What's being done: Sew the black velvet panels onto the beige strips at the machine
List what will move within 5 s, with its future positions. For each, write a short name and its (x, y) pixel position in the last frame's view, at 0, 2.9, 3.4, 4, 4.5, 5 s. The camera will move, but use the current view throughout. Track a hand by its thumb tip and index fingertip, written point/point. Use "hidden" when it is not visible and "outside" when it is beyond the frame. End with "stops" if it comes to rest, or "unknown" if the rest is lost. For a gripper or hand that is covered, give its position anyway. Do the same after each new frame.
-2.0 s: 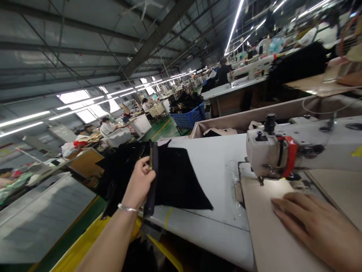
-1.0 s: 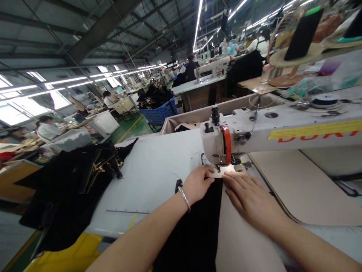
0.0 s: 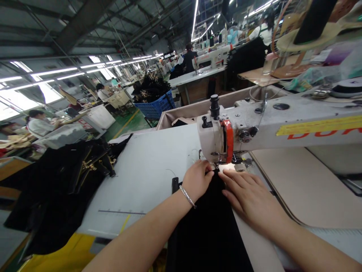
black velvet panel with leather trim: (208, 230) (199, 191) (197, 170) (191, 150) (190, 146) (190, 146)
beige strip: (253, 243) hidden (233, 179) (230, 169) stops
left hand: (212, 173)/(212, 173) (225, 251)/(233, 242) (217, 209)/(226, 205) (213, 177)/(218, 177) (211, 172)/(217, 172) (210, 170)/(216, 170)

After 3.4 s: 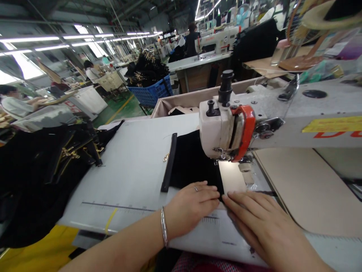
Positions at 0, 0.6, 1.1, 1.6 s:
black velvet panel with leather trim: (193, 165) (188, 142) (187, 138) (187, 138)
beige strip: (232, 177) (229, 165) stops
left hand: (213, 208)/(222, 204) (210, 173)/(215, 174) (208, 167)/(215, 167) (206, 165)/(214, 166)
right hand: (239, 219)/(224, 200) (227, 188)/(221, 172) (226, 184)/(219, 169) (226, 183)/(219, 167)

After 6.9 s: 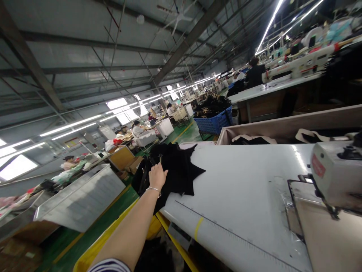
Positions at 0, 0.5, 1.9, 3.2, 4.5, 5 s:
black velvet panel with leather trim: (176, 172) (212, 196) outside outside outside outside
left hand: (168, 171)/(163, 165) (195, 183)/(194, 163) (329, 217)/(327, 216) (344, 250)/(349, 232) outside outside

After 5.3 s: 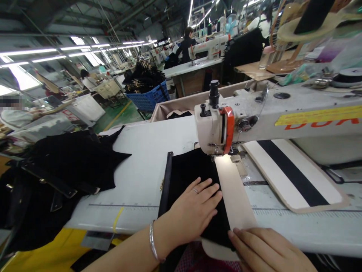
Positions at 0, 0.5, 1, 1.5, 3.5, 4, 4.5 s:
beige strip: (233, 193) (230, 182) (226, 167) (223, 160) hidden hidden hidden
black velvet panel with leather trim: (192, 193) (193, 172) (189, 153) (186, 139) hidden hidden hidden
beige strip with black stripe on one side: (291, 172) (291, 172) (291, 172) (291, 172) hidden (250, 248) (292, 228)
left hand: (218, 215)/(225, 199) (215, 217)/(225, 211) (211, 185)/(218, 183) (207, 165)/(213, 164) (231, 189)/(215, 165) (226, 202)/(224, 187) (220, 216)/(224, 217)

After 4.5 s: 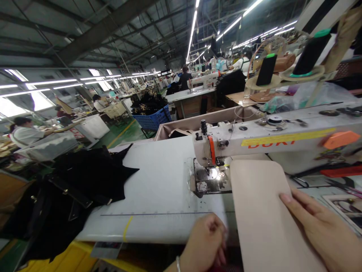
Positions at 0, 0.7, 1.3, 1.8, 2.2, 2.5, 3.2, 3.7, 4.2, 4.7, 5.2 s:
beige strip with black stripe on one side: (269, 223) (228, 224) (224, 220) (221, 219) (219, 218) (218, 217) (228, 226) (234, 228) (232, 224) (231, 223) (225, 200)
black velvet panel with leather trim: hidden hidden hidden (104, 171) (110, 177) (146, 181) (190, 224) (199, 221) (200, 217) (198, 213) (196, 209)
left hand: (215, 217)/(218, 219) (212, 190)/(216, 180) (211, 185)/(215, 177) (133, 175)/(132, 168) (111, 177)/(116, 170) (145, 197)/(154, 185) (195, 176)/(198, 175) (206, 175)/(208, 177) (205, 172)/(207, 173) (207, 186)/(211, 180) (220, 268)/(222, 229)
right hand: (278, 200)/(273, 192) (232, 193)/(230, 182) (231, 190)/(228, 180) unknown

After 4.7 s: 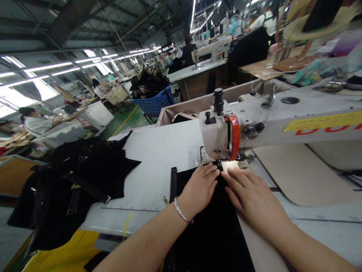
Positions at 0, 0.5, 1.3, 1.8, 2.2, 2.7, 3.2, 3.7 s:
beige strip with black stripe on one side: (256, 242) (245, 206) hidden hidden (239, 185) (234, 172) (231, 165) (231, 165)
black velvet panel with leather trim: (206, 219) (205, 217) (206, 221) (200, 195) (200, 178) (195, 159) (191, 144) (191, 142)
left hand: (218, 183)/(223, 174) outside/(240, 243) (231, 228)/(236, 203) (228, 217)/(233, 203) (224, 226)/(233, 220) (218, 195)/(226, 191) (215, 172)/(220, 172) (214, 167)/(218, 168)
right hand: (230, 190)/(224, 175) (251, 248)/(236, 222) unknown

